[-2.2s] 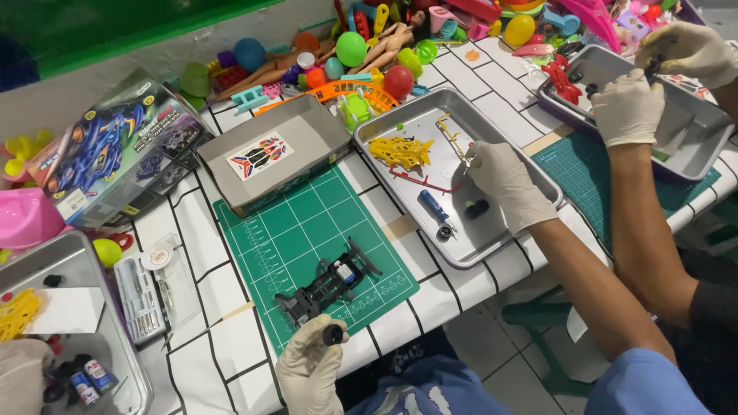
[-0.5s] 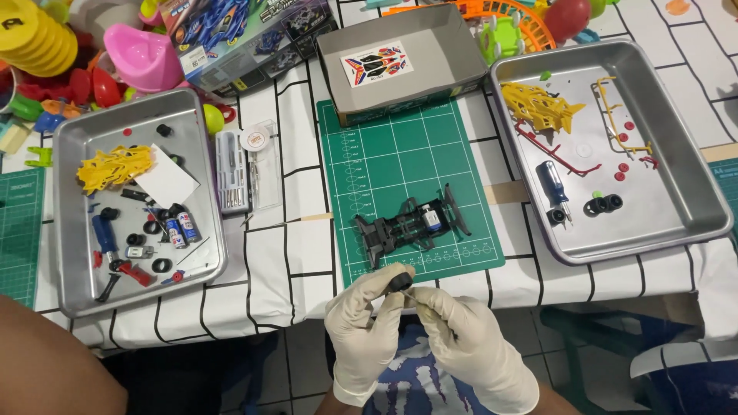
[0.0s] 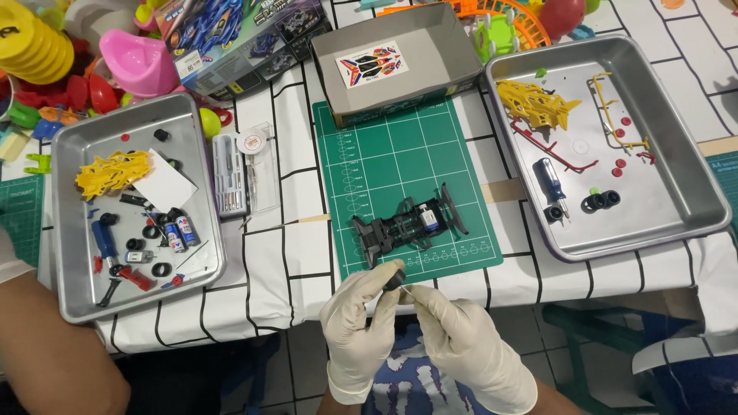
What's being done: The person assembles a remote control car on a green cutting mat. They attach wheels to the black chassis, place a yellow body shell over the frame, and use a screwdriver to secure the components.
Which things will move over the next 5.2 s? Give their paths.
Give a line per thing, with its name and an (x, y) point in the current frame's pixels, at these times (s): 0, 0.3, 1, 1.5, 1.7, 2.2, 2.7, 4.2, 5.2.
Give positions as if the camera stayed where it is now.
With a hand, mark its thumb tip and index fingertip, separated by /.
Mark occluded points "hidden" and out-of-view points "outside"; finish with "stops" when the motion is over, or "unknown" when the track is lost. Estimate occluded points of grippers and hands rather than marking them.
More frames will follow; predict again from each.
black car chassis: (408, 226) (408, 226) (408, 226) (408, 226) (408, 226) (408, 226) (413, 231) (413, 245) (414, 251)
black wheel: (394, 280) (392, 281) (400, 275) (360, 301) (407, 325) (479, 295) (488, 276) (470, 257) (459, 244)
thin metal axle: (406, 292) (405, 291) (406, 287) (376, 304) (418, 367) (497, 298) (475, 261) (450, 246) (443, 236)
left hand: (393, 285)/(392, 267) (389, 285)/(390, 267) (397, 283)/(392, 265) (363, 306)/(356, 292) (403, 335)/(397, 311) (428, 273)/(417, 218) (420, 253)/(399, 219) (430, 275)/(389, 234) (427, 285)/(390, 241)
right hand: (422, 309)/(414, 288) (421, 307)/(410, 287) (413, 284)/(415, 301) (407, 331)/(381, 329) (453, 342)/(407, 283) (466, 310)/(468, 284) (475, 279)/(488, 270) (454, 253)/(468, 244) (446, 248)/(464, 237)

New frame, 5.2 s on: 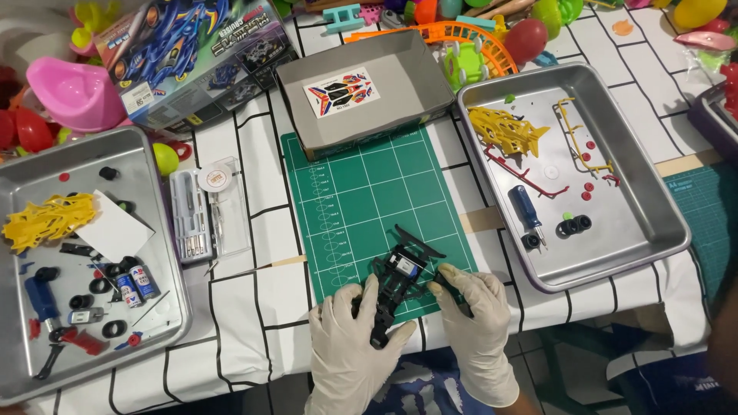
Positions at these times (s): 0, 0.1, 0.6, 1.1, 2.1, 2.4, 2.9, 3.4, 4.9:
black car chassis: (395, 282) (396, 282) (405, 281) (445, 287) (445, 287) (392, 285) stops
black wheel: (443, 281) (443, 280) (445, 281) (452, 294) (450, 282) (447, 283) (447, 281) (450, 281) (448, 275)
small green gear: (567, 216) (567, 216) (567, 216) hidden hidden hidden hidden hidden (402, 244)
left hand: (411, 324)/(371, 278) (413, 323)/(371, 278) (441, 304)/(404, 254) (560, 197)/(565, 202) (400, 236)/(402, 224) (395, 251)/(398, 240) (400, 252)/(406, 245) (401, 251)/(408, 252) (404, 250)/(404, 243)
right hand: (429, 284)/(447, 275) (429, 283)/(442, 275) (430, 284)/(449, 260) (442, 286)/(454, 279) (437, 282)/(449, 264) stops

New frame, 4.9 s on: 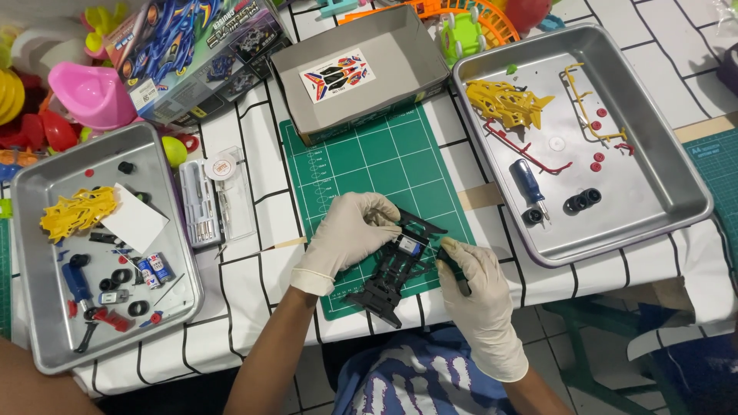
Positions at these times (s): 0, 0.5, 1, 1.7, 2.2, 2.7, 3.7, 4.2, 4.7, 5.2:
black wheel: (446, 256) (441, 256) (437, 258) (436, 256) (436, 255) (433, 257) (436, 254) (434, 253) (432, 251) (429, 250)
small green gear: (398, 226) (394, 236) (387, 241) (386, 244) (387, 246) hidden hidden hidden hidden hidden
left hand: (401, 232)/(401, 225) (394, 236)/(399, 229) (383, 234)/(391, 234) (386, 239)/(391, 233) (383, 242)/(391, 237) (381, 260)/(389, 238) (393, 258)/(390, 247) (389, 258)/(389, 246) (392, 258)/(390, 246) (394, 258)/(383, 237)

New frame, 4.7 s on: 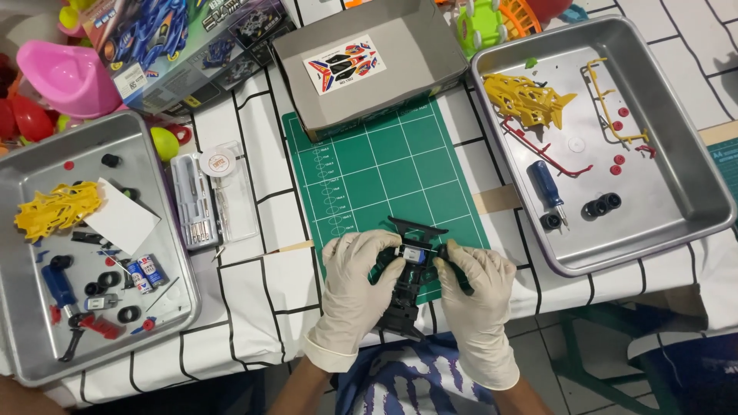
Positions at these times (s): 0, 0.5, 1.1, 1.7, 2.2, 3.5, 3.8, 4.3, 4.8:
black car chassis: (407, 278) (409, 277) (404, 281) (386, 252) (390, 244) (394, 261) (392, 259) stops
black wheel: (610, 202) (610, 202) (610, 202) (610, 202) (610, 202) (421, 231) (419, 230) (411, 232) (408, 228)
small green gear: hidden hidden (396, 246) (405, 229) (405, 224) hidden hidden hidden hidden
left hand: (401, 259)/(400, 247) (404, 260)/(392, 238) (386, 255)/(384, 231) (384, 296)/(393, 222) (405, 278)/(399, 224) (415, 287)/(412, 240) (413, 289)/(408, 243) (405, 293)/(404, 237) (398, 294)/(399, 230)
right hand: (439, 258)/(448, 249) (443, 259)/(446, 245) (450, 262)/(444, 242) (634, 258)/(631, 232) (644, 201)/(654, 175) (416, 241)/(416, 223) (418, 237)/(416, 224) (405, 295)/(409, 234) (399, 299)/(403, 225)

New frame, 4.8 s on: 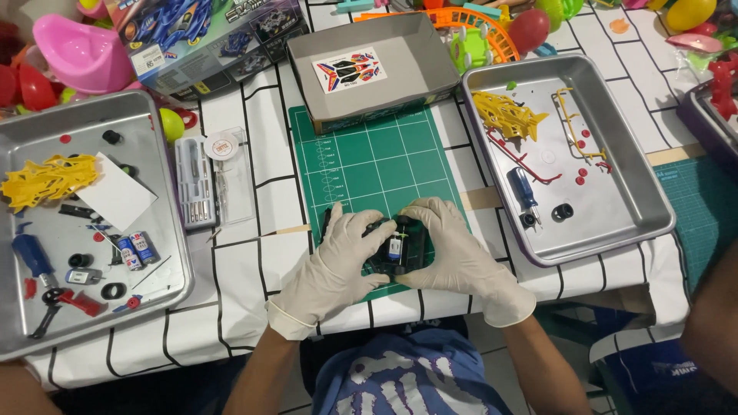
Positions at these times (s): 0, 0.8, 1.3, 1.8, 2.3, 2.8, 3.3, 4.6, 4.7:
black car chassis: (386, 244) (385, 241) (368, 231) (382, 225) stops
black wheel: (404, 221) (406, 226) (408, 229) (413, 248) stops
yellow car body shell: (507, 116) (507, 116) (507, 116) (507, 116) (610, 129) (565, 130) (536, 140) stops
left hand: (390, 285)/(395, 224) (383, 276)/(399, 216) (438, 303)/(393, 236) (400, 289)/(396, 239) (365, 294)/(357, 253) (365, 292)/(356, 252) (380, 274)/(359, 245) (366, 337)/(358, 310) (369, 339)/(360, 314)
right hand: (394, 286)/(400, 218) (394, 286)/(405, 204) (578, 225)/(562, 204) (536, 140)/(551, 97) (624, 157)/(623, 147) (568, 156)/(574, 145) (622, 160)/(604, 158) (616, 206)/(586, 202) (593, 208)/(581, 193)

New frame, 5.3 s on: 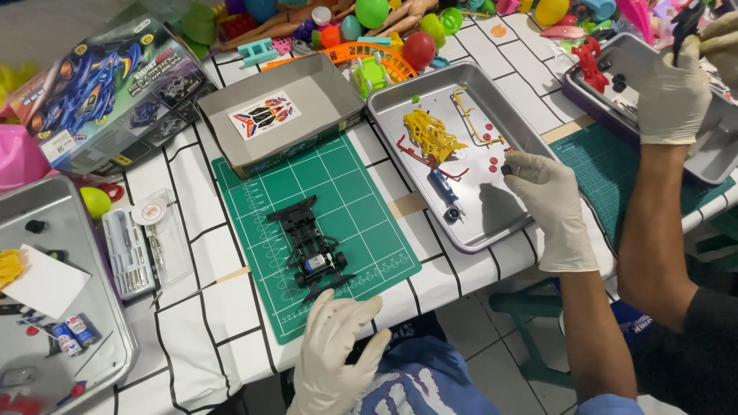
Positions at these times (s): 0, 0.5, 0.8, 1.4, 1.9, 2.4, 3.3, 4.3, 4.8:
black wheel: (507, 169) (392, 312) (366, 312) (334, 339) (357, 341) (348, 367) (362, 378) (341, 352) hidden
thin metal axle: hidden (388, 279) (367, 274) (382, 335) (369, 361) (362, 376) (374, 379) (354, 360) hidden
left hand: (386, 328)/(377, 304) (396, 322)/(381, 294) (366, 315)/(350, 298) (346, 337)/(317, 315) (355, 343)/(345, 321) (357, 367)/(347, 361) (365, 371)/(358, 353) (339, 349)/(333, 336) (361, 359)/(371, 339)
right hand: (506, 179)/(505, 157) (403, 321)/(391, 294) (375, 316)/(366, 296) (397, 350)/(408, 344) (379, 356)/(374, 363) (387, 391)/(370, 368) (386, 389)/(379, 370) (360, 364)/(356, 371) (378, 368)/(374, 367)

